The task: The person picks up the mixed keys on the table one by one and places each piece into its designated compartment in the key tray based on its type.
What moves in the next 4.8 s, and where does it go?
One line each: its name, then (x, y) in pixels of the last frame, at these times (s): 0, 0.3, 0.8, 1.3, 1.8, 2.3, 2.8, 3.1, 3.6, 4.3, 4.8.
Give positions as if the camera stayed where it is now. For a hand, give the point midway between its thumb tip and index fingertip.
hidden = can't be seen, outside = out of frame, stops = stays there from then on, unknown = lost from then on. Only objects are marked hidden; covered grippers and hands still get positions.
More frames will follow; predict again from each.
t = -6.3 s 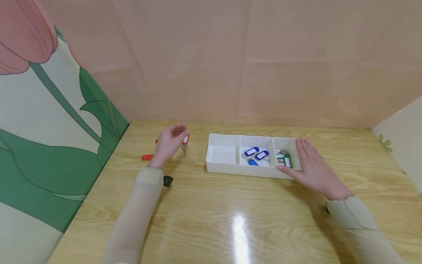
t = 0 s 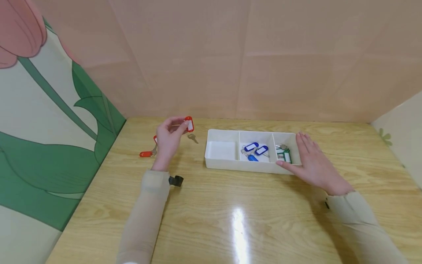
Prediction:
key with red tag: (191, 128) (194, 128) (199, 127) (202, 127) (208, 131) (212, 136) (216, 138) (213, 149) stops
left hand: (194, 120) (198, 120) (203, 121) (207, 122) (213, 125) (219, 129) (222, 129) (216, 121) (213, 124) (205, 126) (198, 129)

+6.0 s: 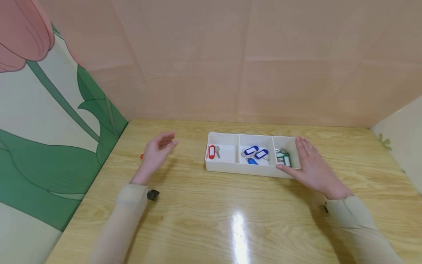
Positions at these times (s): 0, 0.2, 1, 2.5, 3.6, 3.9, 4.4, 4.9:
key with red tag: (142, 156) hidden hidden (150, 154) (155, 156) (155, 157) (154, 154) (154, 147)
left hand: (184, 138) (180, 138) (169, 141) (157, 152) (161, 158) (161, 160) (161, 154) (160, 146)

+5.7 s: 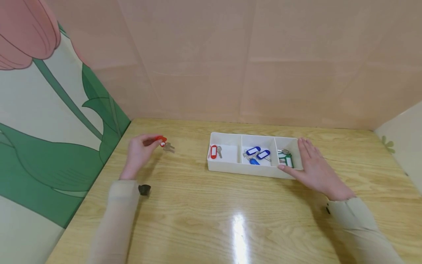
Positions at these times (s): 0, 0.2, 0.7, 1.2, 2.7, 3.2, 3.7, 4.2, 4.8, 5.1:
key with red tag: (162, 140) (165, 140) (176, 138) (184, 139) (198, 137) (204, 137) (212, 138) (217, 139) (220, 139) (223, 140)
left hand: (169, 139) (171, 138) (181, 136) (191, 134) (203, 131) (210, 131) (218, 131) (223, 132) (227, 131) (229, 132)

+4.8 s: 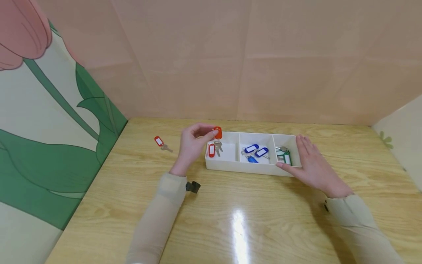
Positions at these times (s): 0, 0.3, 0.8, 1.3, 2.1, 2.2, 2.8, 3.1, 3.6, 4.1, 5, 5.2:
key with red tag: (218, 137) (220, 138) (221, 140) (222, 140) (227, 149) stops
left hand: (224, 130) (226, 131) (228, 133) (229, 133) (218, 128) (217, 129) (210, 130) (206, 131) (201, 133) (194, 135) (180, 137) (178, 138)

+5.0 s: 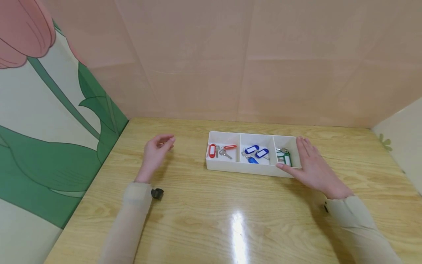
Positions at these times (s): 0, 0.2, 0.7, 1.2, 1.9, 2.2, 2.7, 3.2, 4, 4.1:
left hand: (181, 137) (179, 138) (174, 138) (169, 134) (168, 128) (167, 127) (168, 129) (166, 133) (171, 143) (172, 145)

